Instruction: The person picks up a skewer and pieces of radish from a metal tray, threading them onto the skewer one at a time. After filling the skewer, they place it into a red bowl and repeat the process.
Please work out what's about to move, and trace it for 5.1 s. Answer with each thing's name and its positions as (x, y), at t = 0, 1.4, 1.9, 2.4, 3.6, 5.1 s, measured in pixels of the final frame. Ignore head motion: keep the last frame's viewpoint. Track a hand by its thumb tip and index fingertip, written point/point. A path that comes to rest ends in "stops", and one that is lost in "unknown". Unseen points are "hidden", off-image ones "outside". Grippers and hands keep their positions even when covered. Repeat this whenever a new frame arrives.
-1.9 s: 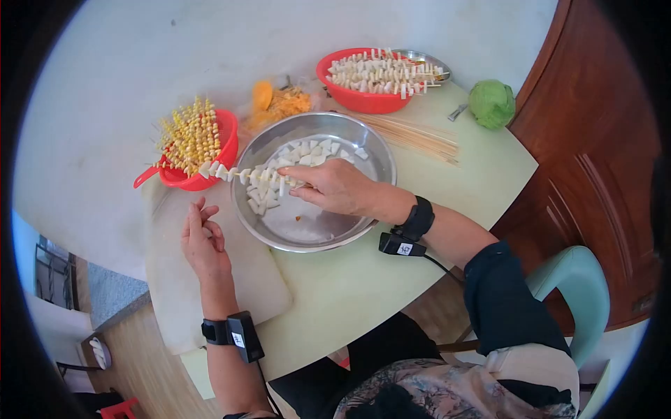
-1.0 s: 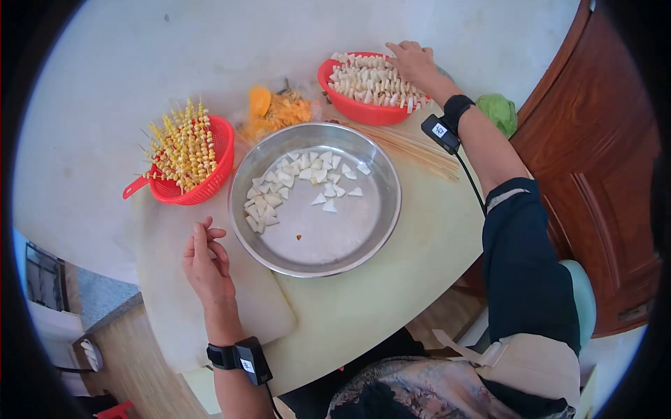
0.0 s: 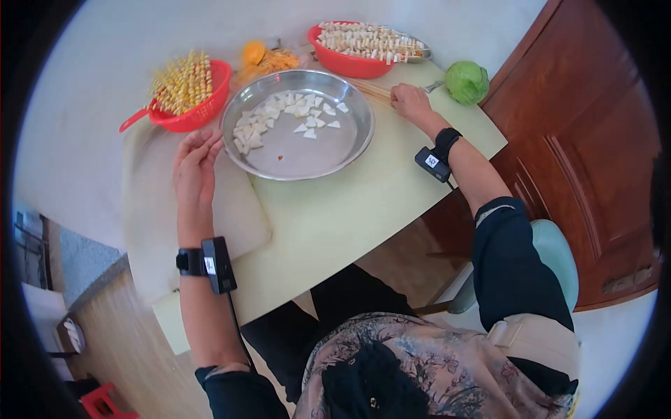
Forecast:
white radish piece: hidden (189, 138) (202, 129) (203, 129) (192, 133) (205, 132)
left hand: (204, 144)/(201, 129) (193, 130)/(204, 128) (203, 133)/(211, 122) (204, 134)/(212, 125) (197, 132)/(191, 127) (206, 134)/(203, 129)
right hand: (394, 103)/(395, 102) (255, 132)/(242, 131) (264, 140)/(250, 137) (266, 143)/(251, 138) (263, 139)/(251, 131) (264, 143)/(253, 139)

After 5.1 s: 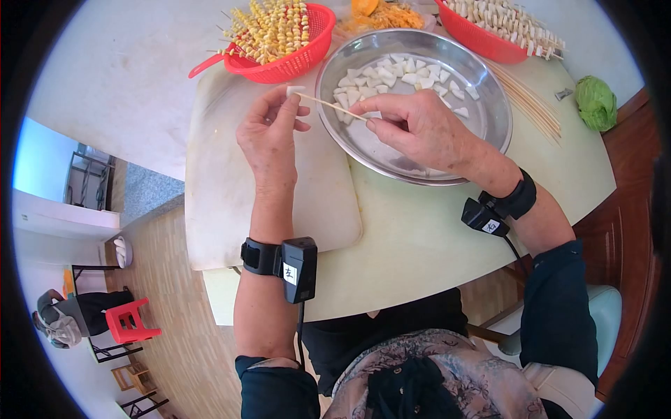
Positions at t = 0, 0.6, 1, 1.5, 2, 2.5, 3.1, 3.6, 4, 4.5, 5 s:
bamboo skewer: (351, 113) (354, 114) (358, 114) (361, 116) (342, 104) (343, 90) (344, 88) (394, 59) (343, 47) (378, 40) (412, 37)
white radish piece: (295, 91) (298, 88) (306, 89) (307, 89) (301, 85) (362, 99) (371, 101) (402, 65) (389, 61) hidden hidden
left hand: (296, 96)/(293, 87) (295, 96)/(293, 82) (298, 97)/(299, 79) (303, 98)/(303, 81) (298, 93)/(295, 80) (355, 111)/(359, 97) (359, 111)/(365, 98) (323, 90)/(320, 70) (315, 26)/(337, 33) (366, 75)/(359, 70) (389, 153)/(380, 131)
right hand: (377, 124)/(361, 114) (378, 124)/(362, 116) (378, 126)/(368, 120) (376, 125)/(366, 119) (370, 116)/(364, 117) (373, 115)/(375, 122) (379, 112)/(381, 126) (397, 73)/(409, 93) (449, 36)/(443, 42) (486, 24)/(449, 14) (462, 59)/(437, 49)

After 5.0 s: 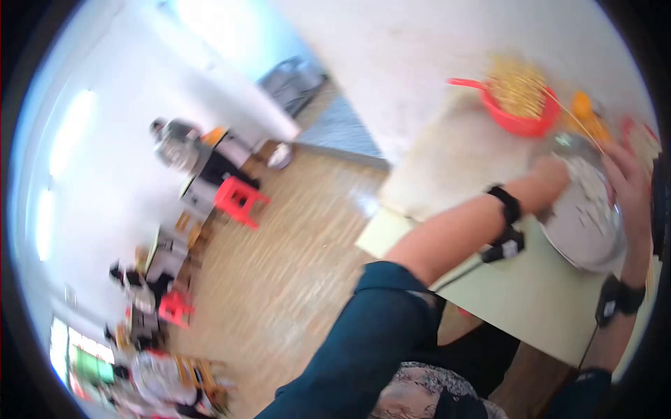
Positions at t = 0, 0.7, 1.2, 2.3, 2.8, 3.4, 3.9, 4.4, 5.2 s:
bamboo skewer: (587, 132) (582, 146) (569, 164) (567, 167) (565, 167) (563, 169) (565, 172) (561, 175) (559, 162)
white radish piece: hidden (543, 114) (529, 127) (528, 128) (528, 125) (531, 127) (531, 131) (533, 130) (545, 139)
left hand: (548, 211)/(550, 192) (543, 116)/(546, 113) (529, 129)/(532, 125) (529, 132)/(529, 127) (530, 129)/(529, 125) (532, 131)/(530, 123) (531, 132)/(528, 125) (532, 132)/(531, 126) (544, 143)/(544, 137)
right hand: (606, 157)/(598, 147) (596, 164)/(589, 156) (581, 184)/(575, 171) (577, 185)/(572, 173) (575, 190)/(572, 174) (572, 190)/(567, 175) (573, 187)/(568, 178) (569, 195)/(566, 181) (569, 183)/(570, 174)

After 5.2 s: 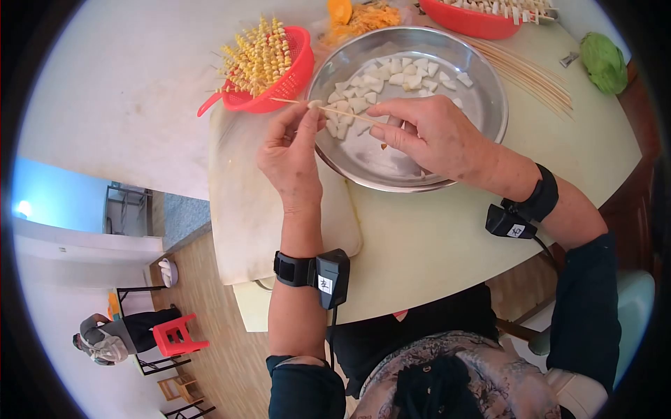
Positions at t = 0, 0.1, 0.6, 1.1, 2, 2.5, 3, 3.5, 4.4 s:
bamboo skewer: (351, 115) (346, 113) (345, 113) (353, 110) (354, 107) (374, 106) (419, 62) (400, 79) (363, 119)
white radish piece: hidden hidden (377, 121) (379, 116) (379, 115) (406, 135) hidden hidden hidden
white radish piece: (315, 105) (307, 104) (302, 106) (311, 104) (367, 110) (391, 125) (433, 83) hidden hidden
left hand: (316, 112)/(313, 103) (307, 110)/(302, 102) (301, 111)/(295, 103) (311, 111)/(305, 103) (367, 120)/(359, 111) (384, 132)/(386, 115) (356, 136)/(354, 116) (357, 137)/(357, 128) (285, 118)/(282, 104)
right hand: (382, 133)/(377, 115) (377, 134)/(373, 112) (380, 129)/(395, 135) (381, 127)/(400, 136) (383, 127)/(391, 135) (385, 107)/(375, 105) (420, 55)/(400, 45) (407, 82)/(384, 68) (397, 126)/(372, 115)

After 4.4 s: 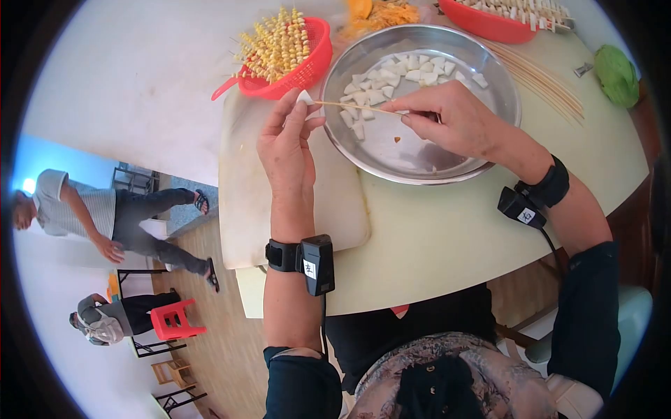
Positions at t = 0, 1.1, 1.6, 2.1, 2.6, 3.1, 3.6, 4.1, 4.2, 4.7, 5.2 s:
bamboo skewer: (380, 110) (378, 113) (376, 113) (375, 115) (372, 117) (380, 110) (381, 110) (392, 94) (395, 95) (401, 94) (398, 86)
white radish piece: (305, 97) (308, 103) (310, 103) (305, 98) (308, 101) (392, 120) (408, 123) hidden hidden hidden hidden
left hand: (302, 105)/(300, 91) (309, 108)/(298, 96) (312, 110)/(303, 96) (306, 105)/(297, 99) (307, 107)/(303, 102) (388, 125)/(386, 118) (401, 134)/(400, 122) (353, 115)/(353, 109) (353, 115)/(353, 110) (362, 118)/(362, 110) (360, 114)/(361, 94)
right hand: (413, 120)/(389, 107) (412, 122)/(389, 114) (408, 128)/(389, 122) (406, 127)/(387, 117) (407, 132)/(385, 121) (405, 125)/(391, 107) (399, 96)/(394, 120) (405, 104)/(408, 119) (409, 106)/(409, 119) (407, 101)/(409, 111) (406, 93)/(411, 105)

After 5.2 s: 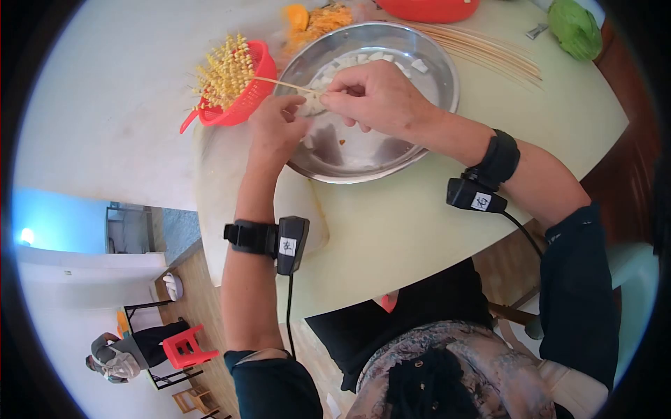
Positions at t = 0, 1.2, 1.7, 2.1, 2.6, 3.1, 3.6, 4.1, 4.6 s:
bamboo skewer: (319, 93) (306, 143) (306, 143) (307, 143) (310, 143) (309, 138) (331, 135) (331, 63) (340, 72)
white radish piece: hidden hidden hidden hidden hidden hidden (336, 140) (353, 114) (367, 92)
white radish piece: hidden (243, 148) (243, 148) (243, 148) (246, 150) (290, 137) (327, 134) (336, 107) (345, 84)
left hand: (303, 124)/(302, 105) (247, 156)/(242, 147) (245, 155)/(237, 146) (247, 155)/(236, 148) (249, 157)/(239, 149) (290, 147)/(283, 134) (326, 143)/(321, 133) (297, 107)/(295, 100) (313, 110)/(315, 99)
right hand: (326, 99)/(336, 108) (329, 144)/(317, 138) (329, 144)/(318, 139) (330, 143)/(319, 140) (330, 144)/(321, 141) (322, 140)/(325, 137) (320, 117)/(333, 136) (334, 67)/(341, 78) (342, 74)/(344, 87)

